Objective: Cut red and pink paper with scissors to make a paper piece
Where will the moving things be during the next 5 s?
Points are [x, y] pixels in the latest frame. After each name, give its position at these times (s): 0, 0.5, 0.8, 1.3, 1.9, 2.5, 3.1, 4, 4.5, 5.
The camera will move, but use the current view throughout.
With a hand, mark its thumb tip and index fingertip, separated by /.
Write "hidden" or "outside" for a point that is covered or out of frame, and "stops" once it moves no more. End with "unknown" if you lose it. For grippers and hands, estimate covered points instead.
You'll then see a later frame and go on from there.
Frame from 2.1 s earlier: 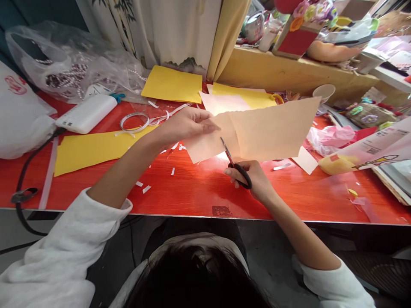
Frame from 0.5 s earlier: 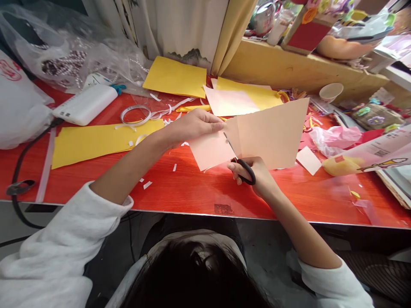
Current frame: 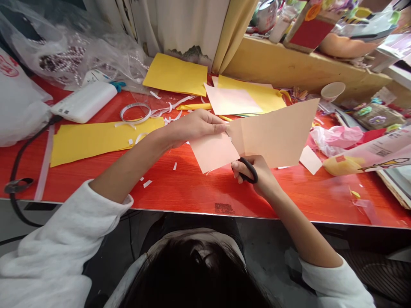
black-handled scissors: [243, 165] [244, 165] [243, 162] [244, 165] [246, 162] [250, 162] [244, 159] [276, 129] [254, 153] [254, 152]
large pink paper sheet: [263, 137] [263, 138] [258, 138] [247, 139] [246, 139] [250, 141] [255, 141] [245, 158] stops
small pink paper piece: hidden hidden hidden hidden hidden hidden hidden [235, 112] [229, 100] [230, 104]
left hand: [233, 127]/[230, 138] [234, 130]/[228, 142] [231, 122]/[231, 130] [228, 129]/[231, 129] [226, 130]/[238, 123] [217, 148]/[238, 136] [215, 145]/[237, 136] [242, 114]/[238, 113] [235, 104]/[233, 103] [238, 108]/[234, 107]
right hand: [226, 162]/[237, 177] [228, 162]/[237, 177] [227, 162]/[238, 176] [230, 163]/[237, 177] [232, 162]/[241, 175] [243, 168]/[245, 177] [233, 163]/[244, 174] [255, 130]/[253, 143] [241, 151]/[244, 168] [240, 151]/[244, 168]

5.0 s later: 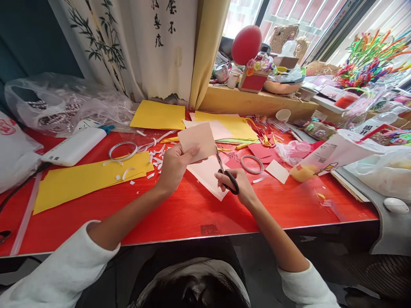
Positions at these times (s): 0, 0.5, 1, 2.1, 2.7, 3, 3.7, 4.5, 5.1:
small pink paper piece: [197, 142] [203, 147] [204, 149] [204, 150] [207, 153] [207, 154] [206, 154] [210, 159] [209, 159]
left hand: [202, 146]/[202, 143] [207, 150]/[207, 149] [208, 152]/[210, 151] [208, 153]/[209, 153] [212, 156]/[212, 157] [212, 158]/[212, 158] [211, 158]/[212, 157] [215, 163]/[215, 164] [214, 162]/[214, 163]
right hand: [213, 174]/[220, 188] [216, 173]/[221, 187] [216, 173]/[222, 186] [217, 172]/[221, 185] [218, 171]/[221, 184] [219, 171]/[223, 184] [218, 169]/[223, 184] stops

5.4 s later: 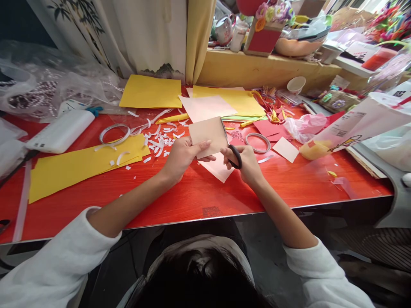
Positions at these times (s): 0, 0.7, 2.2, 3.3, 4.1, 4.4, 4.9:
black-handled scissors: [231, 150] [233, 149] [202, 184] [202, 184] [201, 190] [200, 186] [200, 186]
large pink paper sheet: [218, 169] [218, 169] [218, 169] [218, 169] [202, 149] [202, 146] [199, 113]
small pink paper piece: [209, 137] [211, 140] [230, 152] [297, 145] [291, 148] stops
red paper square: [240, 146] [240, 146] [240, 146] [240, 146] [240, 146] [240, 146] [238, 137]
left hand: [214, 141]/[214, 143] [217, 144]/[217, 145] [221, 145]/[213, 152] unknown
right hand: [220, 148]/[225, 165] [222, 144]/[226, 164] [234, 154]/[229, 160] [275, 157]/[272, 149] [202, 197]/[208, 173] [208, 198]/[213, 177] [239, 148]/[234, 149]

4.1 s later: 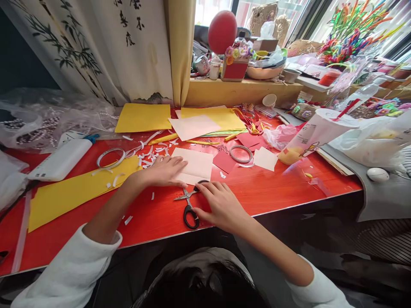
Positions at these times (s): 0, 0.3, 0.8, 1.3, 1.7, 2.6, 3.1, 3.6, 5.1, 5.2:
large pink paper sheet: [191, 165] [191, 162] [185, 137] [173, 119] [181, 122] [190, 119] stops
red paper square: [225, 162] [225, 162] [222, 152] [189, 144] [185, 147] [182, 142] [182, 142] stops
left hand: [187, 185]/[187, 163] [183, 176]/[185, 166] [175, 142]/[175, 137] [169, 138]/[170, 134] [177, 139]/[184, 136] [183, 145]/[180, 143] [182, 143]/[181, 139] [183, 144]/[183, 141] stops
right hand: [193, 209]/[197, 187] [198, 210]/[202, 190] [224, 161]/[220, 162] [196, 132]/[189, 137] [193, 138]/[191, 147] [193, 146]/[194, 148] stops

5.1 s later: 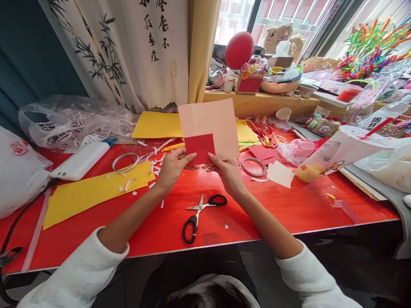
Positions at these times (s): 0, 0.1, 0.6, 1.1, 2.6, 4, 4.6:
black-handled scissors: [200, 211] [200, 211] [200, 211] [200, 211] [200, 211] [228, 184] [227, 180]
large pink paper sheet: [210, 127] [208, 127] [204, 126] [203, 125] [195, 123] [204, 120] [206, 122]
red paper square: [200, 149] [199, 148] [195, 148] [195, 147] [189, 146] [197, 147] [199, 150]
left hand: [197, 153]/[198, 151] [197, 152]/[197, 151] [196, 152]/[196, 149] [196, 151]/[196, 148] [195, 151]/[192, 152] [202, 153]/[201, 155] [205, 156]/[204, 157]
right hand: [209, 153]/[207, 154] [209, 153]/[207, 156] [213, 150]/[209, 154] [213, 151]/[209, 156] [198, 205]/[214, 180] [217, 192]/[212, 177] [218, 181]/[211, 173]

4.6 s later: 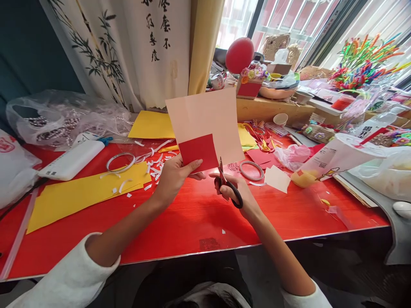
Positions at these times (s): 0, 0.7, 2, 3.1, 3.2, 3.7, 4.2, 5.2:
right hand: [217, 185]/[209, 176] [214, 186]/[210, 181] [213, 182]/[211, 186] [212, 187]/[214, 189] stops

